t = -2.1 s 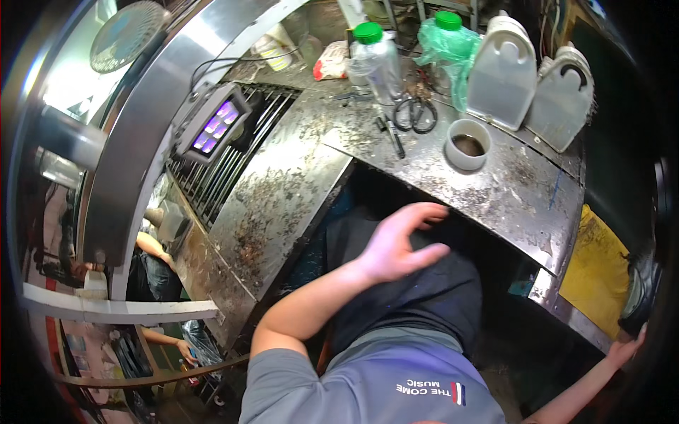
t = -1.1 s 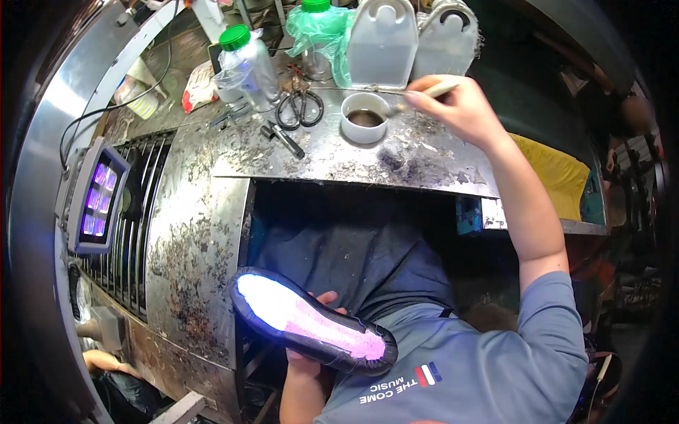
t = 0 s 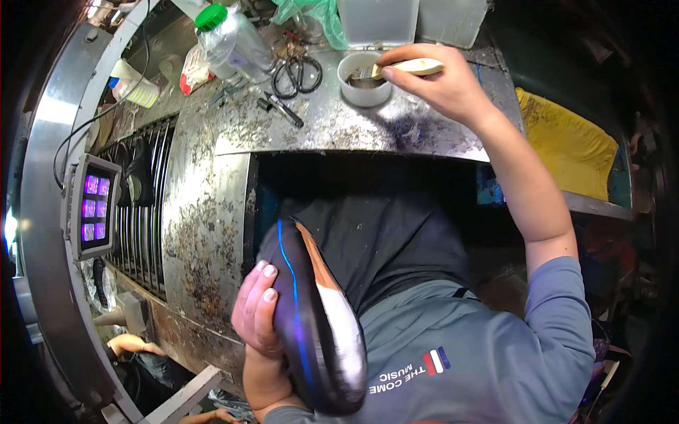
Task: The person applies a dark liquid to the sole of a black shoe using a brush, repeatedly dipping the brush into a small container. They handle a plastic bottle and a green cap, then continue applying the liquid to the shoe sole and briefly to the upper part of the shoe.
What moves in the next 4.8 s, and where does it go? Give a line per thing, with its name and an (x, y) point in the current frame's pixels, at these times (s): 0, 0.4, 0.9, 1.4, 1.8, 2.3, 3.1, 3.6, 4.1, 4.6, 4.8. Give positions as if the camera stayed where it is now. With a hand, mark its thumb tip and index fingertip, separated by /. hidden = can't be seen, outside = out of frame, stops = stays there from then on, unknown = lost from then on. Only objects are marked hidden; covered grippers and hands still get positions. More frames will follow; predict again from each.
black leather shoe: (314, 316) (304, 302) (304, 302) (301, 295) (297, 291) (288, 286) (306, 281) (317, 290) (319, 290) (309, 289) (308, 287)
small brush with cream handle: (401, 70) (401, 218) (385, 239) (422, 272) (442, 279) (438, 264) (392, 252) (385, 260) (386, 68) (379, 44) (382, 64)
left hand: (294, 297)/(271, 290) (287, 315)/(290, 308) (287, 317)/(294, 308) (274, 290)/(275, 283) (271, 283)/(260, 259) (311, 302)/(272, 260) (335, 324)/(306, 278) (311, 300)/(313, 273) (287, 287)/(304, 270) (271, 285)/(292, 267) (266, 277)/(293, 263)
right hand: (389, 74)/(384, 63) (393, 241)/(378, 220) (369, 267)/(359, 258) (398, 293)/(394, 289) (409, 296)/(404, 289) (390, 285)/(377, 269) (360, 262)/(351, 251) (366, 270)/(358, 263) (364, 84)/(364, 72) (366, 52)/(367, 42) (374, 68)/(373, 58)

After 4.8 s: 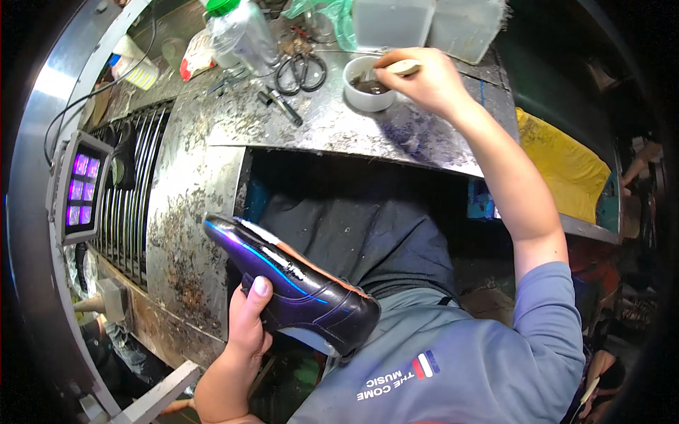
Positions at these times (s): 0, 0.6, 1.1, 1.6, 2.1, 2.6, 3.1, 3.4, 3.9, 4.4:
black leather shoe: (296, 288) (301, 288) (293, 284) (280, 290) (277, 279) (287, 279) (301, 275) (297, 272) (293, 270) (287, 291)
small brush with cream handle: (390, 71) (348, 232) (382, 282) (410, 296) (449, 299) (471, 287) (381, 71) (385, 50) (389, 57) (380, 215)
left hand: (255, 275)/(281, 263) (276, 277)/(291, 259) (270, 279)/(281, 266) (242, 277)/(262, 257) (236, 261)/(273, 237) (271, 257)/(312, 238) (315, 267)/(349, 255) (316, 269)/(348, 253) (317, 262)/(345, 248) (314, 267)/(349, 254)
right hand: (382, 74)/(382, 64) (326, 247)/(319, 236) (361, 293)/(358, 279) (388, 307)/(397, 285) (423, 304)/(441, 276) (407, 295)/(423, 272) (377, 79)/(378, 71) (376, 57)/(376, 52) (380, 68)/(385, 62) (358, 245)/(347, 227)

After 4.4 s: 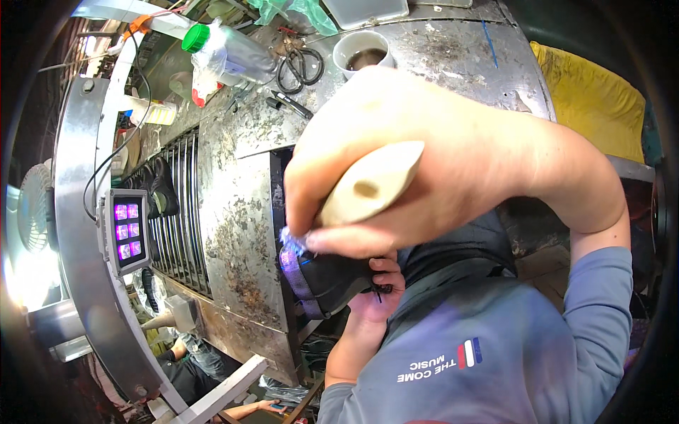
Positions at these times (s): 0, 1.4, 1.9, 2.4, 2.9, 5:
black leather shoe: (327, 278) (330, 316) (326, 315) (329, 308) (344, 292) (205, 259)
small brush with cream handle: (352, 199) (361, 250) (360, 248) (370, 235) (384, 214) (551, 111)
left hand: (351, 251)/(384, 233) (396, 257)/(420, 242) (394, 259)/(413, 248) (391, 267)/(405, 262) (393, 271)/(407, 261) (201, 254)/(188, 257)
right hand: (332, 234)/(321, 217) (357, 284)/(343, 273) (358, 280)/(346, 269) (366, 271)/(352, 264) (387, 249)/(370, 244) (544, 113)/(549, 89)

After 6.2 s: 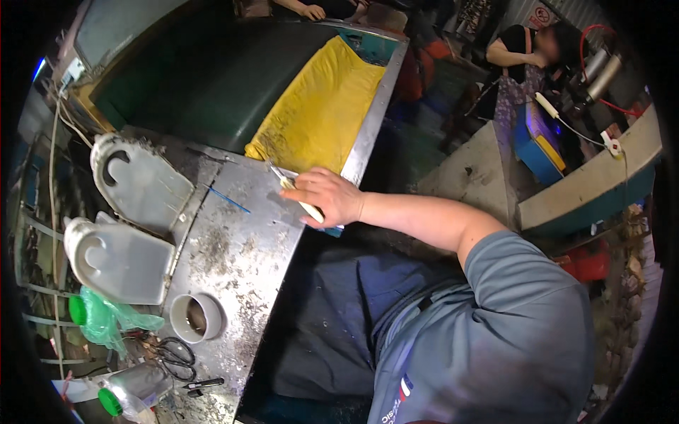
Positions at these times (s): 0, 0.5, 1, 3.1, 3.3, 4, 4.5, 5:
black leather shoe: hidden hidden hidden (343, 116) (340, 115) (334, 64) (311, 255) outside
small brush with cream handle: (295, 193) (284, 204) (284, 204) (279, 208) stops
left hand: outside outside (266, 302)/(254, 296) (345, 315)/(345, 313) (352, 320)/(350, 319) (384, 315)/(376, 313) (400, 327)/(357, 327) (407, 422)/outside
right hand: (305, 218)/(283, 193) (297, 230)/(273, 196) (296, 224)/(279, 187) (344, 115)/(336, 110) (332, 134)/(327, 133) (341, 55)/(340, 41) (357, 165)/(335, 157) (422, 395)/(361, 398)

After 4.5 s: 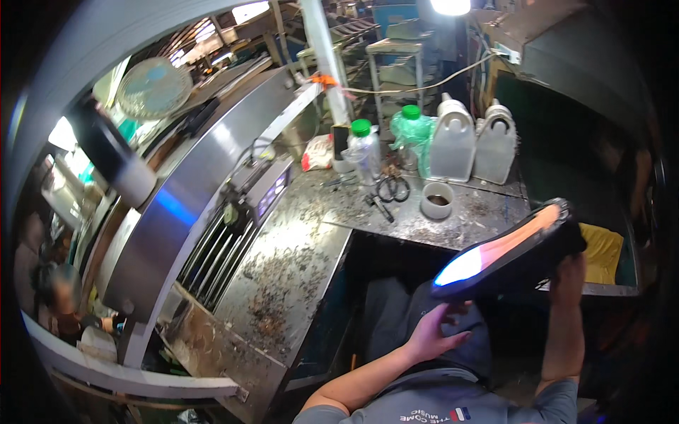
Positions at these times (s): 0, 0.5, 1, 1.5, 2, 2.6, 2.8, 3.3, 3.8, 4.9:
black leather shoe: (509, 258) (381, 325) (429, 302) (416, 291) (413, 287) (394, 304) (381, 307) (371, 310) (356, 298) (376, 291)
small brush with cream handle: (513, 246) (513, 246) (513, 246) (513, 246) (512, 248) (526, 205) (507, 200) (434, 197) (444, 190) (465, 202)
left hand: (469, 334)/(468, 302) (382, 351)/(374, 315) (406, 358)/(408, 307) (390, 293)/(408, 253) (391, 275)/(417, 258) (372, 301)/(397, 272) (359, 306)/(388, 279) (346, 315)/(371, 283) (371, 328)/(354, 290) (358, 283)/(365, 271)
right hand: (562, 257)/(561, 244) (431, 348)/(435, 298) (497, 316)/(476, 281) (506, 283)/(504, 260) (516, 248)/(516, 249) (525, 197)/(517, 202) (508, 195)/(499, 198) (432, 200)/(431, 194) (441, 192)/(441, 187) (459, 205)/(455, 198)

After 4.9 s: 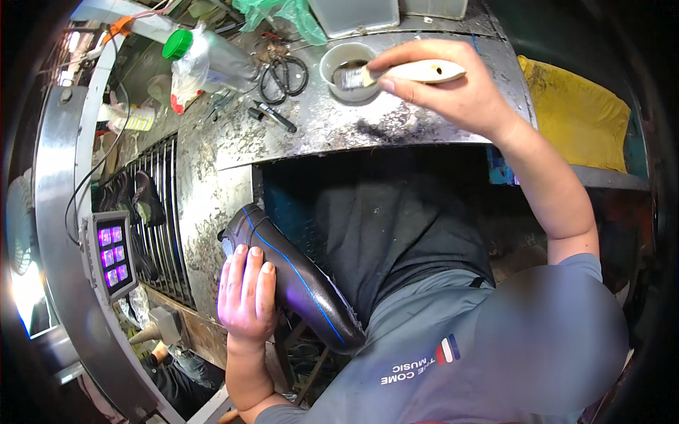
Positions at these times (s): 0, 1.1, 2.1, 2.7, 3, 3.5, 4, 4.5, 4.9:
black leather shoe: (296, 280) (296, 313) (297, 302) (287, 296) (297, 294) (314, 296) (312, 293) (316, 294) (311, 292)
small brush with cream handle: (401, 74) (329, 249) (389, 293) (351, 297) (346, 268) (347, 266) (362, 284) (360, 58) (359, 58)
left hand: (270, 275)/(267, 265) (277, 317)/(276, 312) (286, 297)/(254, 274) (333, 331)/(292, 286) (334, 337)/(304, 284) (307, 310)/(313, 274) (300, 295)/(314, 269) (283, 291)/(301, 268) (279, 291)/(296, 268)
right hand: (389, 87)/(379, 71) (314, 277)/(306, 264) (338, 319)/(333, 319) (293, 309)/(276, 302) (305, 278)/(293, 275) (325, 277)/(317, 271) (348, 294)/(337, 290) (357, 64)/(360, 55) (357, 62)/(357, 51)

